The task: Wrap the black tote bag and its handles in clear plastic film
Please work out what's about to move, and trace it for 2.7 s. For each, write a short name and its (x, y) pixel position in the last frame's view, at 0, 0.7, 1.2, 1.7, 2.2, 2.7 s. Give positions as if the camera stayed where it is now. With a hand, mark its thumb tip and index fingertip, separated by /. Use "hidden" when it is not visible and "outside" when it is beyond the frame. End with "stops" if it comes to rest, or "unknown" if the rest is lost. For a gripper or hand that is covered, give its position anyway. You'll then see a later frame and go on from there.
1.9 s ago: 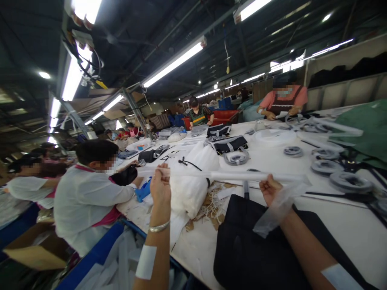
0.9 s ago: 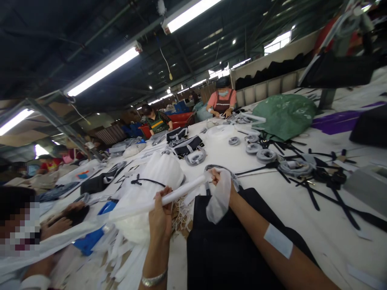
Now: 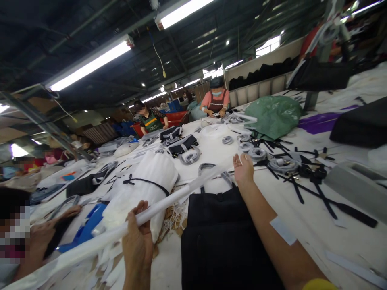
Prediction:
black tote bag: (225, 246) (225, 246) (228, 232) (221, 214) (222, 215) (226, 230)
long clear plastic film sleeve with white core: (178, 196) (202, 191) (205, 193) (233, 233) (254, 210) (274, 189)
right hand: (242, 153)/(247, 150) (207, 196)/(207, 190) (234, 192)/(227, 186) (244, 226)/(243, 233) (264, 231)/(261, 230) (256, 232)/(259, 235)

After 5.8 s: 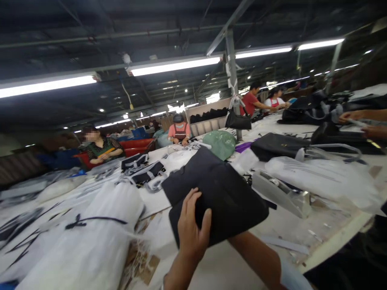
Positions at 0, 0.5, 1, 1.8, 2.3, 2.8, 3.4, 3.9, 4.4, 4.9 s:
black tote bag: (215, 196) (205, 218) (206, 236) (205, 244) (203, 247) (207, 242) (208, 236) (206, 239) (208, 242) (208, 242)
long clear plastic film sleeve with white core: (152, 254) (152, 254) (152, 254) (152, 254) (152, 254) (152, 254) (152, 254) (152, 254) (148, 246) (147, 266)

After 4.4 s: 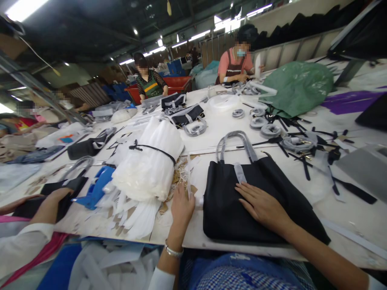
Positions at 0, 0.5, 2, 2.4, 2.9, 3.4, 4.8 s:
long clear plastic film sleeve with white core: (189, 177) (190, 192) (244, 195) (244, 197) (244, 197) (251, 200) (252, 200)
left hand: (190, 193)/(183, 181) (176, 183)/(180, 179) (228, 199)/(244, 194) (234, 204)/(242, 194) (235, 204)/(244, 195) (241, 206)/(252, 198) (241, 205)/(254, 197)
right hand: (241, 200)/(234, 188) (241, 200)/(235, 188) (322, 193)/(319, 203) (337, 194)/(327, 194) (315, 198)/(313, 197) (309, 199)/(311, 199) (386, 187)/(377, 185)

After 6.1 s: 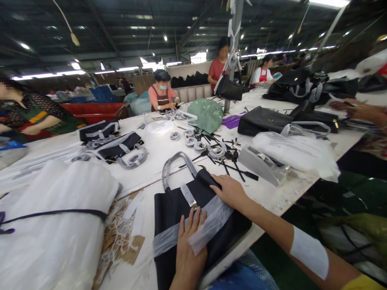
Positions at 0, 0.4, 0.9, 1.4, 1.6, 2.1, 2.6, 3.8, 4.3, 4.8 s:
black tote bag: (198, 226) (198, 226) (198, 226) (198, 226) (198, 226) (198, 226) (198, 226) (198, 226) (198, 226) (203, 218)
long clear plastic film sleeve with white core: (207, 222) (203, 210) (203, 206) (203, 210) (205, 210) (202, 209) (201, 206) (198, 216) (197, 219) (199, 216)
left hand: (196, 232)/(207, 213) (199, 231)/(206, 213) (198, 232)/(207, 212) (199, 231)/(207, 211) (199, 231)/(207, 211) (199, 230)/(205, 213) (189, 200)/(196, 192) (172, 243)/(176, 237) (186, 252)/(176, 234) (184, 250)/(177, 235)
right hand: (212, 185)/(211, 175) (210, 178)/(211, 173) (221, 180)/(214, 172) (218, 219)/(215, 202) (224, 213)/(219, 201) (215, 223)/(214, 203) (216, 220)/(215, 201) (216, 221)/(216, 204) (217, 221)/(217, 206) (224, 196)/(225, 186)

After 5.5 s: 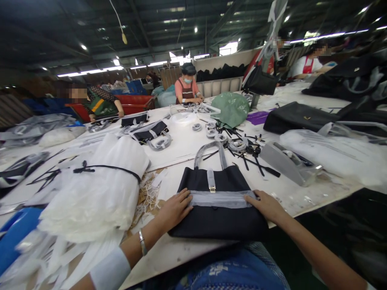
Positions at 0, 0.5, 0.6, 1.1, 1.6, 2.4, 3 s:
black tote bag: (216, 203) (206, 199) (206, 200) (207, 202) (208, 201) (206, 198) (209, 206)
long clear plastic film sleeve with white core: (218, 199) (210, 195) (208, 196) (206, 199) (207, 203) (210, 201) (209, 201)
left hand: (192, 208)/(194, 197) (183, 185)/(188, 183) (182, 182)/(187, 182) (181, 184)/(186, 180) (177, 188)/(178, 177) (206, 204)/(210, 198) (202, 210)/(206, 196)
right hand: (246, 195)/(249, 196) (234, 202)/(240, 207) (232, 207)/(238, 213) (207, 209)/(195, 190) (195, 210)/(184, 193) (187, 193)/(177, 188) (184, 173)/(181, 167)

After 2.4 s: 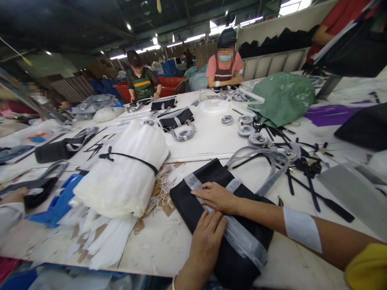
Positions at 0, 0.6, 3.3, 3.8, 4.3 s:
black tote bag: (223, 217) (224, 226) (221, 212) stops
left hand: (222, 227)/(228, 220) (215, 228)/(223, 213) unknown
right hand: (201, 202)/(191, 193) (202, 176)/(200, 169) outside outside (245, 219)/(248, 215)

